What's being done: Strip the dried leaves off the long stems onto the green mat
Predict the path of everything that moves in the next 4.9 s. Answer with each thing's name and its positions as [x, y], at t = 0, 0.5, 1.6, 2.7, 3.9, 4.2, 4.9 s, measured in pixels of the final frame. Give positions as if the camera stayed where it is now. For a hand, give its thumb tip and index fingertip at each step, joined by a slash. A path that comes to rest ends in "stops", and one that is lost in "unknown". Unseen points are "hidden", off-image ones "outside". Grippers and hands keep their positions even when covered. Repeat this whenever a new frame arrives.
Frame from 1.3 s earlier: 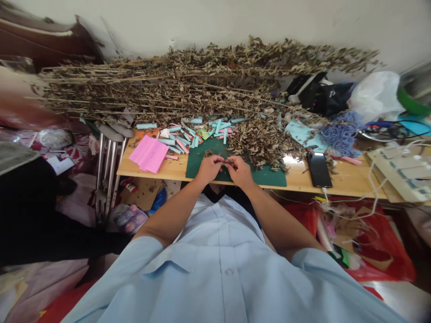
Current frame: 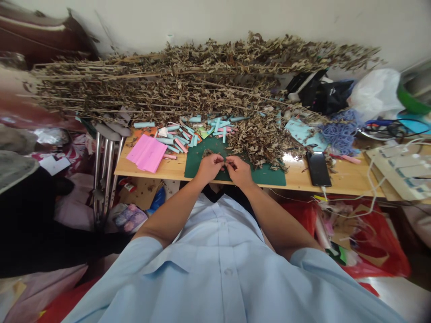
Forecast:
small dried leafy sprig: [224, 162] [222, 163] [230, 154] [227, 153] [226, 154] [225, 157] [225, 159]
left hand: [223, 163]/[224, 161] [219, 161]/[221, 158] [228, 154]/[230, 151] [224, 151]/[225, 150] [227, 151]/[227, 149] [225, 154]/[225, 152] [225, 159]/[225, 156]
right hand: [228, 164]/[226, 159] [227, 164]/[225, 163] [231, 157]/[233, 150] [236, 152]/[235, 150] [228, 152]/[228, 151] [228, 156]/[228, 154] [229, 158]/[227, 153]

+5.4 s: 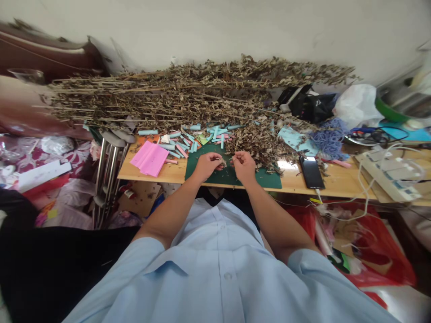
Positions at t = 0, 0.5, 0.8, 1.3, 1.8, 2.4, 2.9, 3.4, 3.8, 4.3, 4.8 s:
right hand: [233, 157]/[235, 154] [224, 162]/[225, 158] [229, 158]/[231, 156] [225, 162]/[225, 157] [228, 160]/[230, 158] [229, 159]/[231, 157] [226, 160]/[227, 158] stops

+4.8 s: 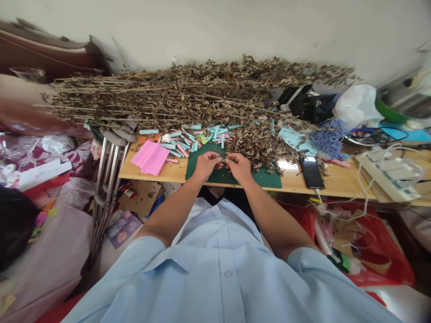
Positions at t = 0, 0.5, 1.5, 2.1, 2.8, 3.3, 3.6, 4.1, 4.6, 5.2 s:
small dried leafy sprig: [223, 163] [223, 164] [223, 164] [225, 161] [213, 160] [208, 160] [222, 165] stops
left hand: [222, 158]/[219, 157] [222, 160]/[221, 158] [223, 162]/[222, 159] [224, 161]/[225, 159] [213, 153]/[213, 152] [207, 156]/[207, 153] [222, 161]/[221, 161] [221, 163]/[221, 165] [222, 164]/[222, 168] [220, 162]/[221, 163]
right hand: [226, 160]/[227, 157] [228, 160]/[227, 157] [225, 161]/[226, 157] [228, 159]/[228, 155] [218, 171]/[217, 169] [222, 167]/[221, 164] [223, 162]/[225, 160] [228, 160]/[229, 159] [224, 163]/[224, 157] [227, 161]/[229, 158]

